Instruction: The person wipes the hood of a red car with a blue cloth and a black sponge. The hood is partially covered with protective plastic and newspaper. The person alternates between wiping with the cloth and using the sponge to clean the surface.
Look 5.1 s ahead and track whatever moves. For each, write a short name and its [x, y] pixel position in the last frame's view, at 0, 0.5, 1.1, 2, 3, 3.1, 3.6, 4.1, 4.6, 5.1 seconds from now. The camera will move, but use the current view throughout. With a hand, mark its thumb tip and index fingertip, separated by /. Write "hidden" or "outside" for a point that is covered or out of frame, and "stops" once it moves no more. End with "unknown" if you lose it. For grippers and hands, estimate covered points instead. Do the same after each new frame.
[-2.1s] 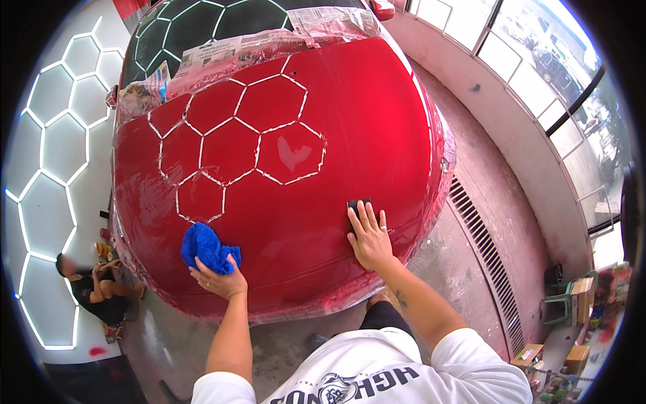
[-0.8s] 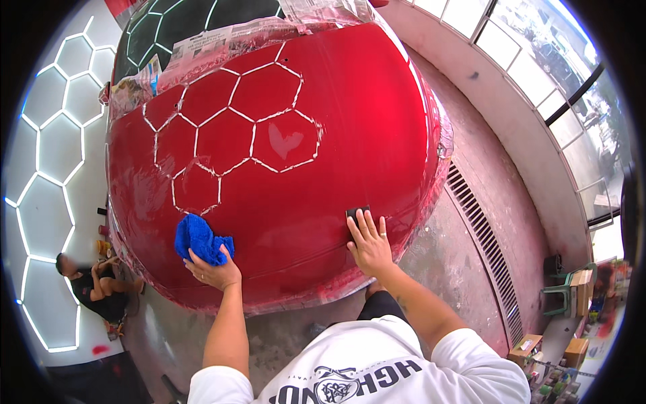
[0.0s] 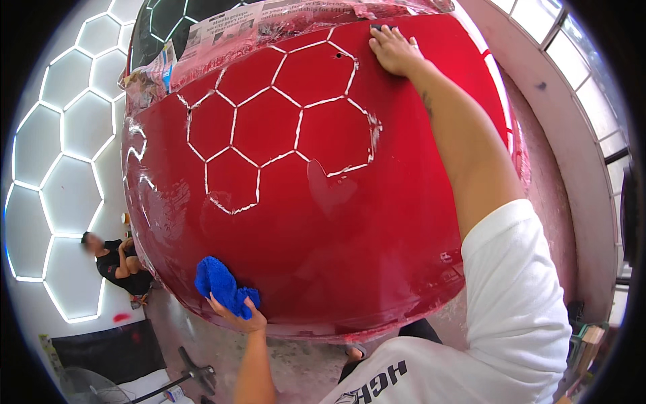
blue microfiber cloth: [223, 286] [226, 268] [225, 285] [226, 269] [226, 278] [225, 275] [227, 270] [226, 286] [226, 271] [228, 272]
black sanding sponge: [380, 30] [396, 285] [368, 42] [388, 282] [370, 94] [377, 155] [376, 242] [355, 25] [372, 223] [372, 176]
left hand: [245, 297]/[210, 295] [248, 273]/[210, 277] [250, 295]/[213, 293] [249, 273]/[211, 276] [249, 286]/[213, 287] [248, 282]/[212, 284] [251, 276]/[212, 279] [251, 296]/[213, 294] [250, 277]/[212, 280] [254, 279]/[215, 281]
right hand: [370, 45]/[374, 30] [378, 302]/[386, 278] [362, 55]/[365, 41] [371, 302]/[378, 277] [360, 117]/[364, 93] [364, 186]/[370, 155] [361, 268]/[367, 239] [343, 39]/[348, 26] [356, 254]/[365, 224] [358, 204]/[366, 174]

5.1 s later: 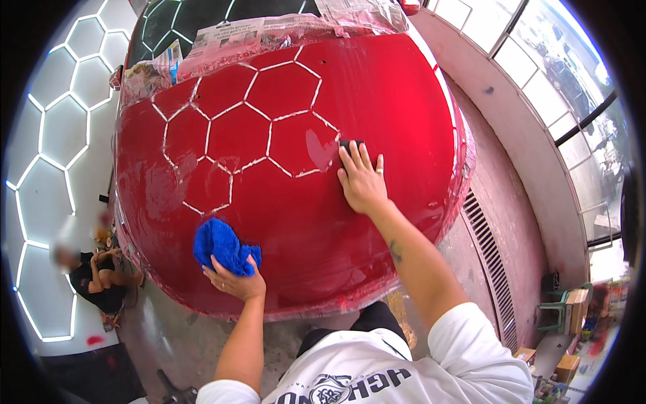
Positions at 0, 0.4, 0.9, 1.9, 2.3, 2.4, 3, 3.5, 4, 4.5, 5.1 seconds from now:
blue microfiber cloth: [223, 246] [221, 260] [222, 246] [221, 260] [221, 247] [221, 243] [224, 253] [223, 255] [222, 243] [222, 258] [219, 251]
black sanding sponge: [351, 148] [332, 43] [353, 186] [327, 44] [351, 166] [360, 225] [347, 82] [345, 70] [377, 236] [353, 53] [367, 152]
left hand: [248, 253]/[209, 257] [248, 269]/[210, 269] [245, 252]/[207, 256] [250, 268]/[211, 268] [245, 253]/[208, 256] [247, 249]/[209, 252] [249, 262]/[210, 264] [246, 265]/[208, 266] [245, 249]/[207, 253] [247, 268]/[209, 269] [242, 257]/[205, 260]
right hand: [342, 171]/[346, 148] [325, 50]/[328, 42] [340, 213]/[345, 187] [323, 50]/[328, 41] [342, 191]/[345, 166] [348, 251]/[352, 225] [339, 94]/[342, 80] [337, 85]/[340, 70] [365, 260]/[369, 234] [347, 63]/[350, 53] [358, 177]/[362, 153]

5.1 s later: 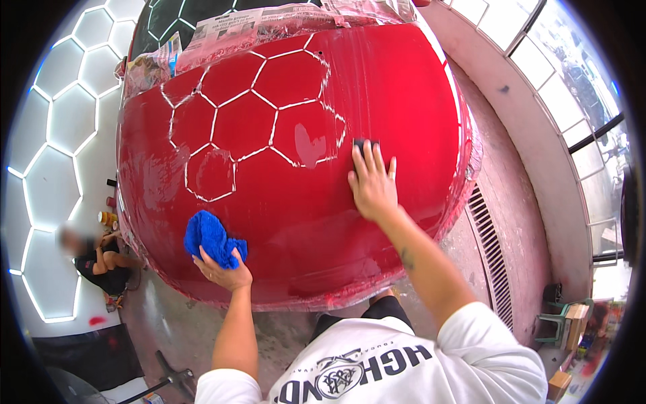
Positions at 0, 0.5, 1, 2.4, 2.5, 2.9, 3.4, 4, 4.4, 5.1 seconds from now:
blue microfiber cloth: [212, 239] [215, 236] [213, 248] [213, 249] [213, 248] [214, 234] [216, 207] [414, 57] [378, 97] [458, 169]
black sanding sponge: [364, 148] [362, 154] [348, 28] [340, 31] [340, 38] [352, 208] [453, 274] [477, 294] [480, 252] [483, 276]
left hand: [233, 246]/[198, 247] [237, 245]/[201, 245] [235, 259]/[200, 257] [237, 261]/[201, 258] [236, 257]/[201, 255] [236, 240]/[200, 242] [243, 209]/[205, 198] [428, 75]/[415, 56] [385, 108]/[376, 104] [461, 186]/[463, 178]
right hand: [353, 174]/[359, 149] [350, 178]/[355, 153] [340, 36]/[344, 27] [331, 39]/[336, 30] [332, 46]/[336, 37] [342, 233]/[345, 207] [462, 275]/[455, 272] [484, 285]/[480, 289] [481, 254]/[487, 251] [481, 281]/[481, 269]

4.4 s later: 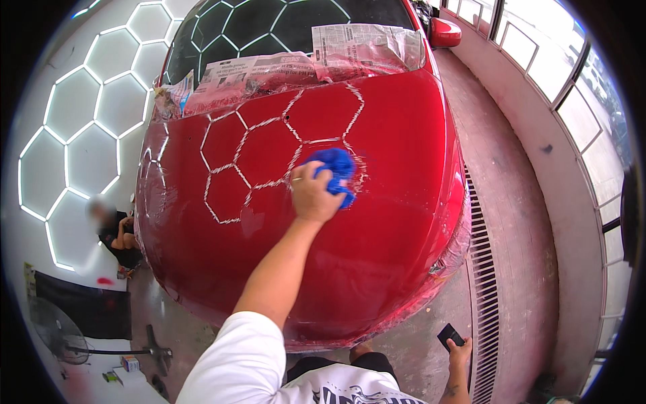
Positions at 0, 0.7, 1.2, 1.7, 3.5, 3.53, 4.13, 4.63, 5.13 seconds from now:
blue microfiber cloth: [331, 172] [415, 261] [229, 276] [313, 318] [169, 261] [170, 260] [174, 247] [171, 258] [172, 253]
black sanding sponge: [450, 338] [449, 362] outside outside [293, 100] [294, 104] [275, 304] [286, 121] [275, 184]
left hand: [338, 185]/[327, 180] [414, 281]/[417, 273] [236, 287]/[228, 277] [310, 327]/[310, 324] [186, 281]/[163, 269] [186, 280]/[163, 269] [188, 268]/[163, 257] [187, 279]/[164, 266] [187, 274]/[163, 262]
right hand: [450, 341]/[459, 340] [445, 367]/[450, 354] [411, 380]/[412, 377] outside [285, 109]/[295, 94] [284, 111]/[294, 96] [264, 317]/[269, 300] [278, 131]/[288, 117] [267, 201]/[276, 181]

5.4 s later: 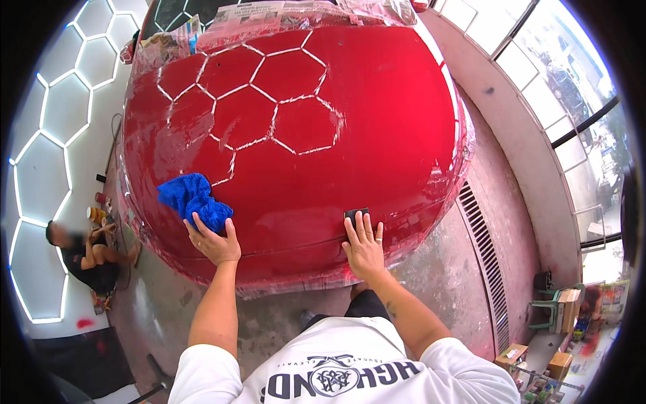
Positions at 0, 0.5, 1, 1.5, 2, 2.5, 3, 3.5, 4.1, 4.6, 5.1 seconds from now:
blue microfiber cloth: [195, 202] [195, 218] [189, 215] [183, 195] [360, 71] [301, 133] [414, 99] [412, 104] [290, 135] [390, 121] [433, 140]
black sanding sponge: [356, 218] [332, 54] [337, 98] [402, 143] [449, 184] [479, 215] [458, 186] [306, 217] [322, 232] [318, 233] [312, 174]
left hand: [227, 219]/[191, 212] [228, 234]/[192, 229] [224, 230]/[188, 225] [216, 202]/[177, 183] [393, 93]/[379, 72] [328, 142]/[320, 134] [454, 148]/[439, 105] [312, 234]/[307, 238] [331, 241]/[327, 217] [331, 247]/[328, 222] [327, 190]/[317, 162]
right hand: [344, 243]/[347, 219] [325, 64]/[328, 54] [331, 118]/[335, 99] [436, 233]/[433, 217] [481, 241]/[477, 236] [486, 210]/[479, 206] [462, 184]/[460, 184] [415, 118]/[422, 88] [289, 154]/[285, 137] [388, 132]/[396, 124] [425, 150]/[433, 147]

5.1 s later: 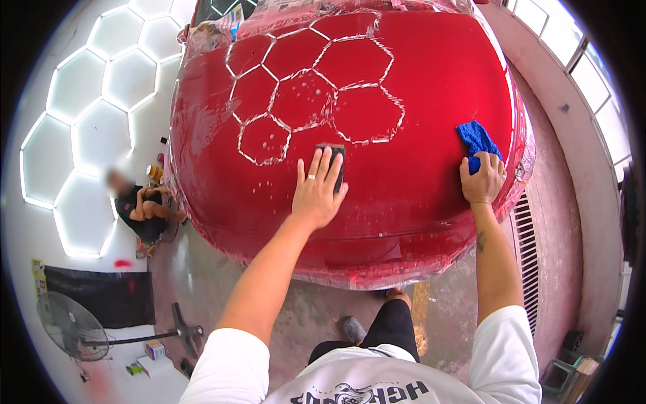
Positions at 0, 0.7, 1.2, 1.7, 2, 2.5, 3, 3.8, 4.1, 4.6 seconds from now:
black sanding sponge: [330, 167] [333, 27] [332, 214] [339, 69] [343, 26] [343, 225] [359, 67] [337, 217] [342, 168] [348, 24]
left hand: [344, 186]/[337, 155] [343, 34]/[334, 22] [350, 235]/[339, 203] [363, 84]/[337, 59] [364, 30]/[339, 18] [369, 254]/[350, 216] [383, 86]/[358, 57] [362, 248]/[344, 208] [365, 198]/[345, 154] [373, 31]/[344, 17]
right hand: [468, 159]/[477, 156] [463, 176]/[474, 170] [464, 157]/[479, 142] [464, 169]/[477, 152] [464, 176]/[477, 159] [466, 158]/[479, 145] [465, 170]/[477, 154] [465, 160]/[479, 146] [466, 164]/[480, 149] [463, 176]/[476, 158]

